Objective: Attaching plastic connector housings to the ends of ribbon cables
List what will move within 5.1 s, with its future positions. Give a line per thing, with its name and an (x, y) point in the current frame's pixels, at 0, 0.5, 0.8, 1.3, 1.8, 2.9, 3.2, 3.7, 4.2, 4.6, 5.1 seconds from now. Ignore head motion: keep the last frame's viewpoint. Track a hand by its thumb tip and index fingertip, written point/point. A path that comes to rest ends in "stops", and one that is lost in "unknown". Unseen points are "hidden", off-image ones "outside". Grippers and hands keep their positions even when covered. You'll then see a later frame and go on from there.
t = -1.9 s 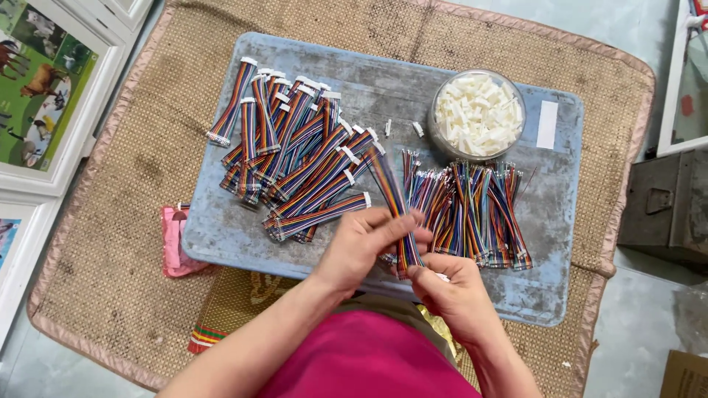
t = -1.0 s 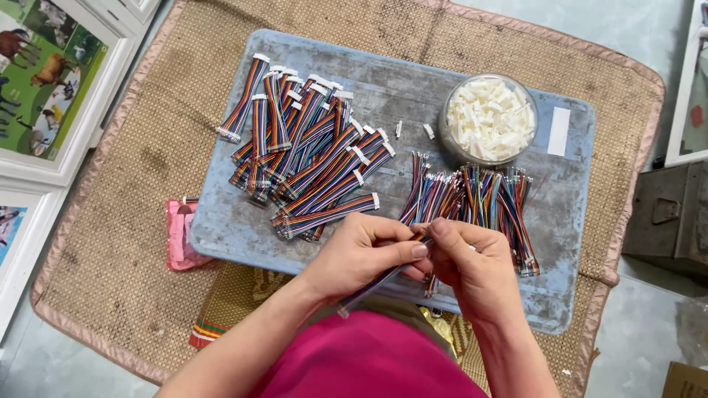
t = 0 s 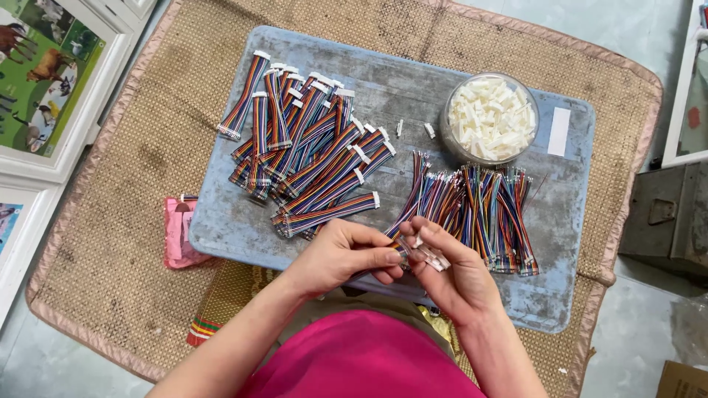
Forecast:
rainbow ribbon cable: (354, 269) (323, 247) (342, 255) (351, 265) (358, 269) (346, 263) (344, 263) (341, 265) (342, 265) (332, 269) (343, 264)
white connector housing: (416, 241) (403, 251) (403, 244) (398, 249) (417, 266) (411, 255) (409, 255) (407, 256) (408, 259) (399, 259) (404, 250)
handful of white connector housings: (436, 261) (418, 265) (424, 262) (426, 262) (429, 262) (441, 255) (443, 257) (439, 257) (440, 257) (433, 264) (439, 255)
left hand: (399, 260)/(403, 256) (349, 223)/(353, 224) (384, 254)/(387, 252) (391, 266)/(398, 262) (401, 276)/(403, 280) (396, 266)/(387, 274) (396, 267)/(391, 273) (392, 270)/(389, 274) (394, 267)/(384, 275) (388, 272)/(379, 278) (389, 248)/(385, 268)
right hand: (424, 236)/(413, 218) (406, 242)/(389, 227) (409, 243)/(398, 229) (393, 255)/(384, 243) (409, 271)/(395, 254) (417, 261)/(408, 243) (416, 260)/(406, 242) (413, 260)/(408, 247) (412, 260)/(409, 249) (398, 266)/(396, 254) (405, 256)/(405, 246)

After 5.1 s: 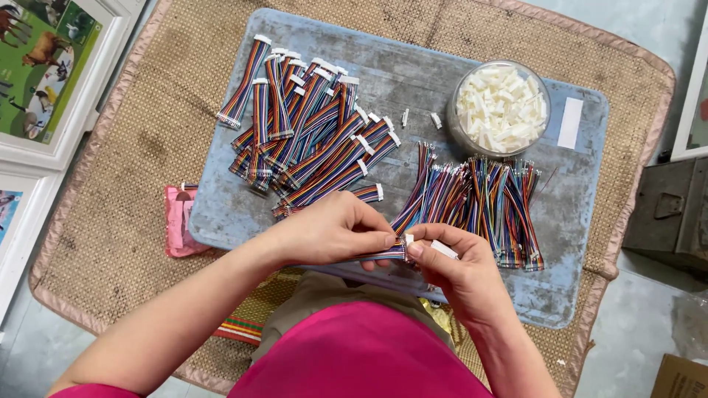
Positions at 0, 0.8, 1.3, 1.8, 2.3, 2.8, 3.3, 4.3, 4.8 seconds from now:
rainbow ribbon cable: (345, 258) (338, 261) (336, 263) (337, 264) (343, 256) (343, 253) (342, 250) (345, 232) (343, 224)
white connector housing: (408, 244) (410, 249) (409, 249) (406, 248) (410, 246) (412, 243) (410, 245) (412, 240) (410, 229)
left hand: (393, 242)/(389, 263) (386, 242)/(375, 255) (387, 236)/(377, 251) (387, 235)/(376, 250) (391, 231)/(381, 244) (391, 230)/(375, 242) (395, 236)/(376, 245) (398, 236)/(373, 241) (395, 231)/(370, 234)
right hand: (409, 250)/(409, 240) (414, 253)/(410, 242) (411, 255)/(409, 244) (408, 255)/(408, 242) (414, 252)/(412, 239) (414, 248)/(411, 238) (412, 251)/(409, 241) (409, 247)/(413, 239) (411, 235)/(413, 225)

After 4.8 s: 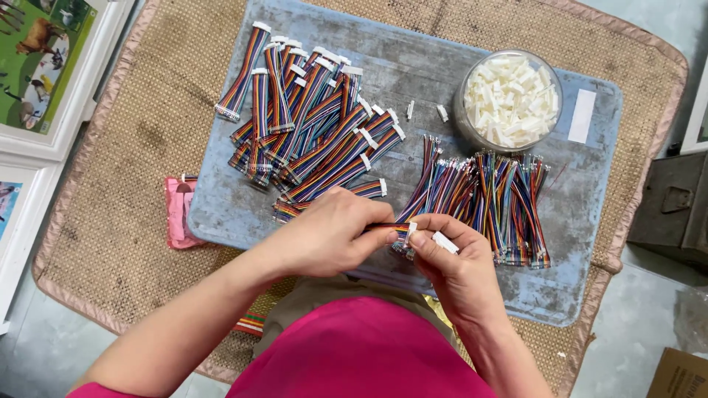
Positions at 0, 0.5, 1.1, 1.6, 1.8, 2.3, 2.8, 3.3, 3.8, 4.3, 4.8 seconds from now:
rainbow ribbon cable: (343, 224) (343, 228) (306, 146) stops
rainbow ribbon cable: hidden hidden (425, 210) (428, 211) (432, 214) (439, 199) (438, 196) (391, 252) (383, 269) stops
white connector housing: (412, 231) (410, 228) (342, 107) (342, 113) stops
handful of white connector housings: (445, 242) (443, 238) (444, 255) (446, 266) hidden hidden hidden hidden (481, 248) hidden hidden
left hand: (396, 234)/(371, 237) (394, 237)/(376, 242) (346, 142)/(337, 99) (414, 238)/(400, 242) (419, 241)/(424, 247) (437, 251)/(449, 242) (438, 243)/(451, 237) (438, 208)/(436, 226) (436, 245)/(441, 257) (434, 238)/(439, 248) (431, 242)/(434, 250)
right hand: (413, 238)/(415, 227) (411, 232)/(412, 223) (491, 247)/(489, 257) (418, 257)/(427, 263) (439, 257)/(444, 264) (423, 260)/(427, 284) (420, 263)/(431, 295) (433, 247)/(443, 283) (441, 226)/(433, 225) stops

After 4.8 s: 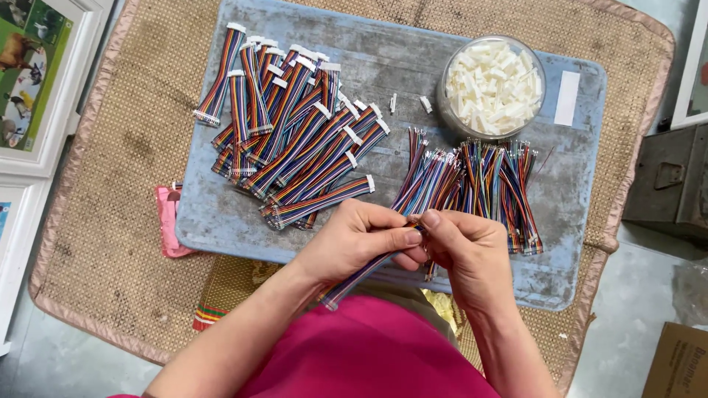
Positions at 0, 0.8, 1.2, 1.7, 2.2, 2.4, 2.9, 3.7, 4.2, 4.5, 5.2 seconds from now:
rainbow ribbon cable: (372, 265) (369, 260) (357, 250) (350, 255) (339, 265) (339, 265) (342, 264) (341, 270) (338, 270) (347, 261) (344, 261)
white connector housing: hidden hidden (419, 231) (414, 244) (408, 258) (406, 257) (410, 258) (410, 247) (405, 252) (412, 250) (405, 255)
handful of white connector housings: hidden hidden (425, 253) hidden hidden hidden hidden (441, 255) (439, 263) (447, 257) (440, 263)
left hand: (420, 238)/(423, 246) (418, 238)/(419, 240) (392, 226)/(398, 229) (395, 262)/(401, 262) (386, 270)/(389, 273) (386, 270)/(389, 273) (389, 268)/(393, 273) (395, 267)/(395, 272) (399, 267)/(391, 280) (394, 245)/(389, 263) (378, 254)/(369, 266)
right hand: (429, 216)/(423, 223) (424, 221)/(416, 223) (420, 242)/(405, 209) (401, 257)/(393, 244) (414, 262)/(403, 247) (412, 263)/(401, 247) (418, 261)/(406, 247) (413, 254)/(411, 246) (404, 260)/(405, 252) (414, 255)/(413, 246) (408, 259)/(407, 256)

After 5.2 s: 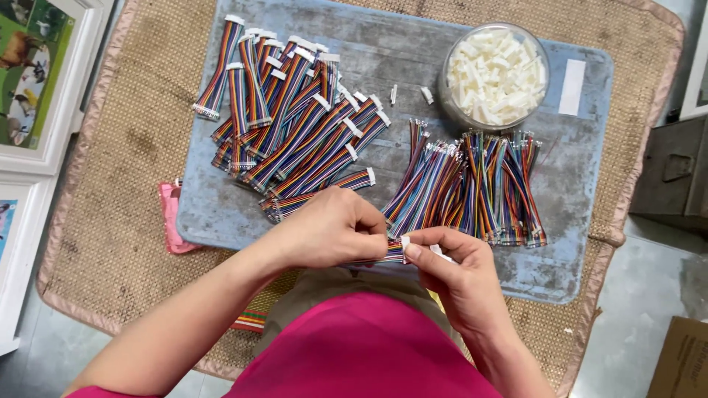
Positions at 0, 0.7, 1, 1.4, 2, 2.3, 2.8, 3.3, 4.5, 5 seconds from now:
rainbow ribbon cable: (343, 252) (334, 235) (340, 237) (337, 239) (311, 164) stops
rainbow ribbon cable: hidden hidden hidden hidden (435, 202) (435, 202) (443, 212) (433, 221) (386, 250) (365, 236)
white connector housing: (405, 245) (407, 236) (408, 235) (406, 233) (354, 128) stops
handful of white connector housings: (440, 253) (440, 248) (441, 245) (438, 244) hidden hidden hidden (450, 287) hidden (446, 242)
left hand: (377, 245)/(368, 256) (397, 232)/(379, 241) (393, 242)/(377, 259) (396, 240)/(383, 258) (354, 156)/(346, 130) (418, 254)/(405, 224) (427, 247)/(425, 219) (441, 239)/(448, 246) (434, 226)/(434, 233) (406, 220)/(412, 222)
right hand: (408, 250)/(407, 247) (407, 242)/(409, 240) (409, 240)/(411, 235) (406, 236)/(407, 235) (486, 202)/(475, 212) (442, 237)/(439, 241) (437, 257)/(428, 262) (414, 276)/(434, 303) (451, 204)/(423, 208) (440, 226)/(427, 200)

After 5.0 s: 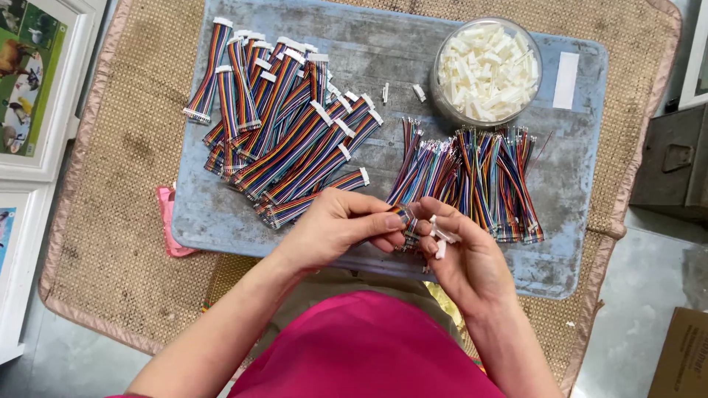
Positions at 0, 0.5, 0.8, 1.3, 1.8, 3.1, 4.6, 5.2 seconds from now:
rainbow ribbon cable: (360, 238) (359, 251) (359, 259) (358, 264) (354, 269) (350, 266) (351, 243) (329, 208)
white connector housing: (433, 224) (428, 226) (411, 237) (408, 240) (417, 260) (418, 263) (417, 239) (390, 188)
handful of white connector housings: (442, 241) (441, 239) (444, 249) (455, 250) (461, 259) (465, 259) (454, 249) (462, 230)
left hand: (400, 221)/(406, 223) (405, 254)/(410, 255) (408, 261)/(412, 259) (405, 265)/(412, 264) (399, 274)/(396, 282) (402, 274)/(398, 282) (407, 247)/(398, 266) (383, 194)/(375, 204)
right hand: (436, 226)/(422, 199) (430, 234)/(418, 210) (417, 251)/(411, 226) (419, 255)/(413, 237) (424, 268)/(414, 252) (426, 267)/(414, 250) (415, 245)/(415, 236) (437, 218)/(431, 213)

